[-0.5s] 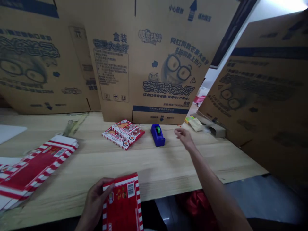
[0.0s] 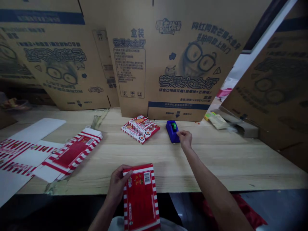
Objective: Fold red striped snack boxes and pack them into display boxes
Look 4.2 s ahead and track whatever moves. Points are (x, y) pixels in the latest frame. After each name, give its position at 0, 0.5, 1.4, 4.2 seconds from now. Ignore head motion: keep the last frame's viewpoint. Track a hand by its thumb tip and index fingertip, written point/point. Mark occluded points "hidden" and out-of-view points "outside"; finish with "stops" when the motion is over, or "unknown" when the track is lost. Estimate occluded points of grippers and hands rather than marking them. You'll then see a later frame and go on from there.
red striped snack box: (141, 198) (127, 183) (120, 199) hidden
left hand: (132, 171)/(130, 170) (128, 152)/(126, 151) (135, 172)/(136, 169) unknown
right hand: (177, 132)/(177, 135) (178, 140)/(176, 144) (138, 175)/(136, 173) outside

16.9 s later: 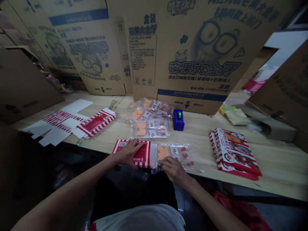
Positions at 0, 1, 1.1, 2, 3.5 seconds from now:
red striped snack box: (136, 153) (139, 154) (134, 154) (134, 170) (137, 194)
left hand: (135, 168)/(144, 143) (141, 168)/(146, 142) (140, 167)/(145, 141) (132, 164)/(122, 144) (134, 164)/(133, 167)
right hand: (164, 167)/(160, 171) (156, 162)/(158, 148) unknown

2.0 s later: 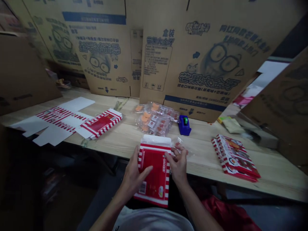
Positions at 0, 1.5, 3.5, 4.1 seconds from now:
red striped snack box: (154, 172) (161, 197) (162, 173) (164, 196)
left hand: (152, 166)/(139, 145) (155, 165)/(154, 168) (157, 159)/(155, 164) (165, 166)/(163, 170)
right hand: (165, 153)/(173, 148) (171, 167)/(173, 170) (191, 128)/(190, 132) (169, 169)/(174, 166)

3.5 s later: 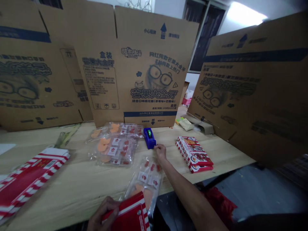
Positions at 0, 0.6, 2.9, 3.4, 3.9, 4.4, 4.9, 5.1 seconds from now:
red striped snack box: (131, 217) outside (191, 156) stops
red striped snack box: (26, 180) (26, 180) (28, 174) (85, 179) (124, 220) outside outside outside
left hand: (119, 203)/(119, 210) (129, 210)/(129, 217) (40, 172)/(23, 159) (86, 205)/(60, 171) (109, 221)/(111, 225) (106, 218)/(101, 191) (114, 214)/(116, 210) (115, 215)/(117, 197)
right hand: (155, 140)/(155, 144) (136, 210)/(141, 202) unknown

